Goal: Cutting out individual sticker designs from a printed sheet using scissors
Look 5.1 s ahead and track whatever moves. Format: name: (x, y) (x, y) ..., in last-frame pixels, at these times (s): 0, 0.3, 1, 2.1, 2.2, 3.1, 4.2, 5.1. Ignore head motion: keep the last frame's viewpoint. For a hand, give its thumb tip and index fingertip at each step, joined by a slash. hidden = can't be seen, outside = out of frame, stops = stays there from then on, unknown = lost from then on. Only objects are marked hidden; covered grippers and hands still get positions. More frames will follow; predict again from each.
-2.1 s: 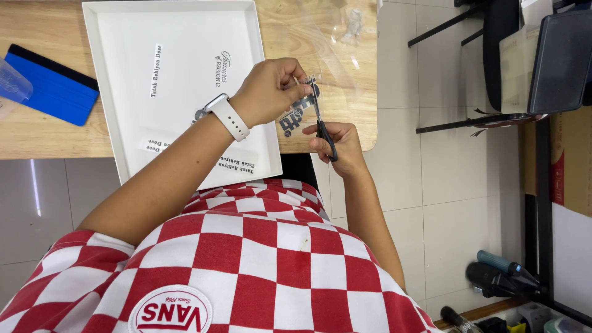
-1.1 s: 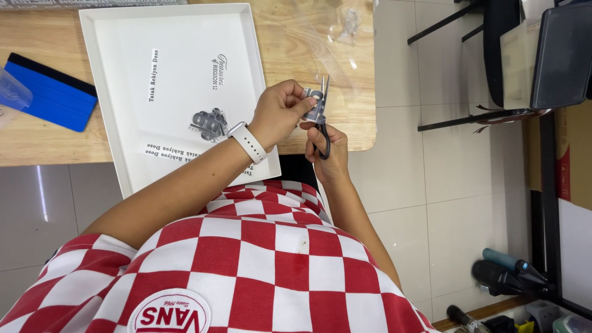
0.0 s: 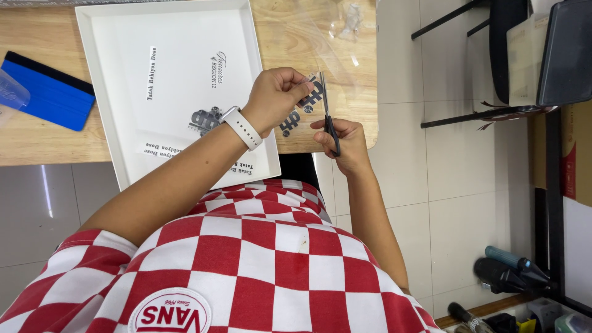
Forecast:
black-handled scissors: (327, 117) (328, 117) (329, 115) (322, 120) (321, 120) (320, 121) (322, 119) (339, 107)
dti logo sticker: (311, 94) (309, 93) (296, 85) (303, 85) (303, 85) (303, 91) (309, 101) (269, 78)
left hand: (308, 87)/(312, 86) (311, 89)/(313, 81) (303, 96)/(304, 91) (312, 91)/(314, 98) (312, 91)/(314, 98) (310, 76)/(306, 80) (312, 89)/(316, 88) (270, 75)/(274, 63)
right hand: (312, 133)/(316, 126) (313, 133)/(317, 125) (318, 121)/(314, 123) (306, 135)/(306, 126) (305, 135)/(306, 127) (304, 140)/(305, 131) (311, 132)/(306, 127) (324, 115)/(322, 115)

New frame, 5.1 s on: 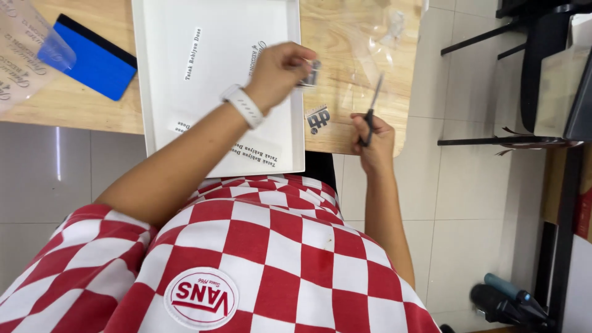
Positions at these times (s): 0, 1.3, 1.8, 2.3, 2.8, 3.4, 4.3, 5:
black-handled scissors: (371, 111) (356, 119) (352, 113) (354, 112) (350, 114) (349, 117) (344, 123) (350, 124)
dti logo sticker: (318, 119) (331, 81) (340, 94) (342, 93) (339, 82) (342, 76) (351, 74) (350, 85)
left hand: (311, 70)/(316, 59) (337, 83)/(332, 80) (350, 91)/(337, 94) (353, 95)/(339, 97) (343, 85)/(339, 82) (337, 85)/(342, 76) (344, 75)/(338, 70) (343, 91)/(340, 84)
right hand: (356, 118)/(352, 117) (337, 125)/(335, 118) (334, 119)/(331, 113) (336, 122)/(334, 116) (332, 126)/(332, 118) (330, 130)/(332, 121) (332, 141)/(327, 131) (344, 139)/(332, 132)

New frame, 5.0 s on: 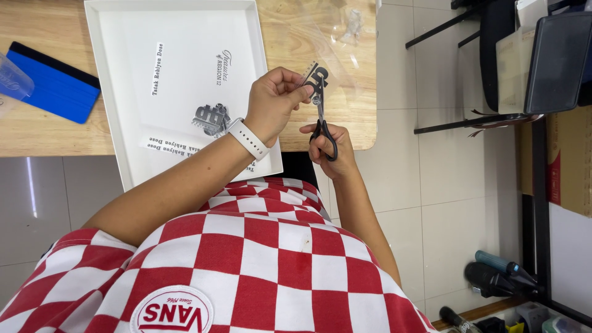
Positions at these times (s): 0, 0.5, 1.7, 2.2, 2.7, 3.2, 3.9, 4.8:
black-handled scissors: (322, 121) (324, 119) (318, 119) (329, 131) (322, 127) (322, 125) (322, 124) (322, 118)
dti logo sticker: (315, 83) (314, 83) (316, 79) (289, 63) (300, 92) (307, 99) (306, 99) (314, 107)
left hand: (309, 89)/(305, 83) (311, 93)/(305, 87) (314, 76)/(313, 79) (288, 58)/(278, 64) (306, 87)/(294, 89) (313, 96)/(301, 95) (314, 92)/(306, 91) (316, 101)/(309, 100)
right hand: (318, 136)/(306, 130) (321, 131)/(306, 129) (300, 130)/(302, 125) (326, 147)/(317, 147) (319, 145)/(313, 150) (315, 143)/(306, 137) (313, 142)/(307, 138) (318, 127)/(301, 126)

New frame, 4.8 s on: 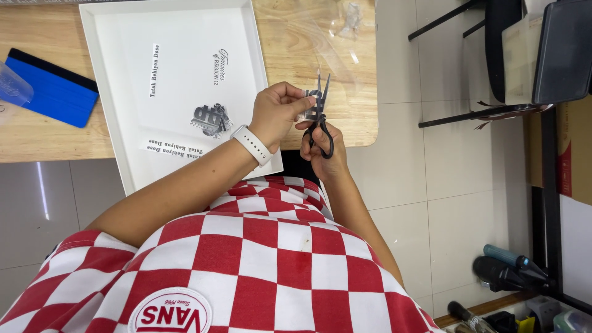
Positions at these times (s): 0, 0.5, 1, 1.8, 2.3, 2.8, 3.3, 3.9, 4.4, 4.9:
dti logo sticker: (312, 105) (314, 106) (310, 99) (311, 95) (304, 90) (295, 94) (293, 83) (297, 86) (297, 86) (300, 94)
left hand: (313, 99)/(306, 97) (315, 98)/(308, 96) (309, 90)/(306, 88) (316, 98)/(309, 75) (307, 96)/(302, 80) (303, 104)/(303, 81) (298, 94)/(302, 87) (306, 99)/(305, 85) (305, 99)/(305, 85) (305, 81)/(300, 82)
right hand: (316, 125)/(300, 124) (313, 121)/(301, 124) (309, 125)/(301, 125) (309, 130)/(307, 125) (305, 129)/(306, 124) (318, 121)/(313, 123) (305, 138)/(305, 131) (300, 139)/(304, 129) (301, 140)/(306, 130) (302, 141)/(304, 135)

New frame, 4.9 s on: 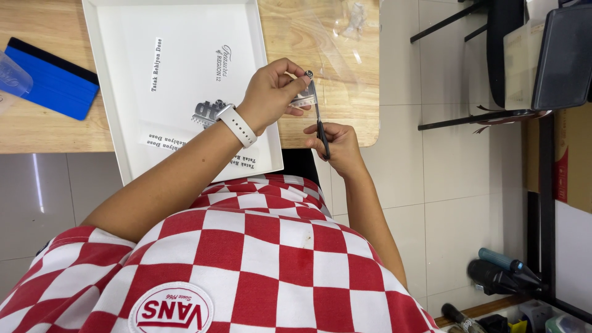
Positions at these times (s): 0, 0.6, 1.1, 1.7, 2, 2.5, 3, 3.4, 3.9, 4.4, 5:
black-handled scissors: (319, 121) (323, 118) (323, 118) (322, 116) (327, 113) (341, 101) (338, 102) (324, 106) (359, 90) (332, 107) (337, 110)
dti logo sticker: (303, 93) (309, 103) (311, 107) (312, 107) (320, 103) (228, 108) (223, 119) (248, 116) (220, 118) stops
clear sticker strip with 'Tatak Rehiyon Dose' text: (179, 144) (179, 144) (179, 144) (179, 144) (179, 144) (179, 144) (179, 144) (179, 144) (179, 144) (174, 161) (181, 109)
left hand: (309, 79)/(304, 80) (310, 90)/(313, 91) (313, 97)/(317, 99) (316, 97)/(317, 96) (322, 98)/(321, 91) (225, 107)/(227, 98) (215, 138)/(216, 107) (234, 128)/(246, 96) (213, 138)/(198, 102) (181, 172)/(185, 146) (183, 142)/(164, 146)
right hand: (304, 140)/(306, 134) (314, 135)/(308, 127) (312, 131)/(308, 127) (310, 126)/(306, 127) (315, 120)/(312, 125) (327, 107)/(323, 110) (323, 108)/(322, 109) (308, 122)/(315, 115) (343, 88)/(350, 77) (319, 128)/(326, 116) (325, 125)/(328, 118)

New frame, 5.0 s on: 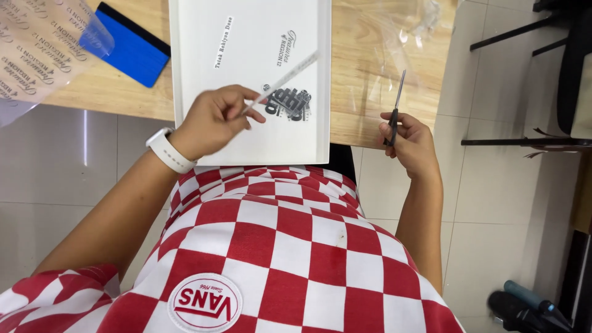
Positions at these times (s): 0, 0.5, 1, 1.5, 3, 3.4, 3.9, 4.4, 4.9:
black-handled scissors: (395, 111) (399, 136) (390, 130) (389, 133) (379, 123) (403, 98) (379, 141) stops
clear sticker strip with 'Tatak Rehiyon Dose' text: (273, 89) (405, 68) (406, 96) (404, 99) (336, 127) (360, 116) (387, 97) (399, 103) (398, 103)
left hand: (243, 123)/(227, 123) (362, 81)/(390, 62) (375, 110)/(395, 91) (376, 114)/(397, 98) (334, 108)/(336, 85) (337, 128)/(345, 96) (360, 98)/(361, 98) (364, 102)/(367, 105) (372, 102)/(374, 104)
right hand: (380, 125)/(383, 118) (393, 157)/(387, 142) (388, 153)/(375, 135) (384, 159)/(378, 138) (337, 142)/(354, 126) (360, 114)/(379, 97) (360, 159)/(359, 140) stops

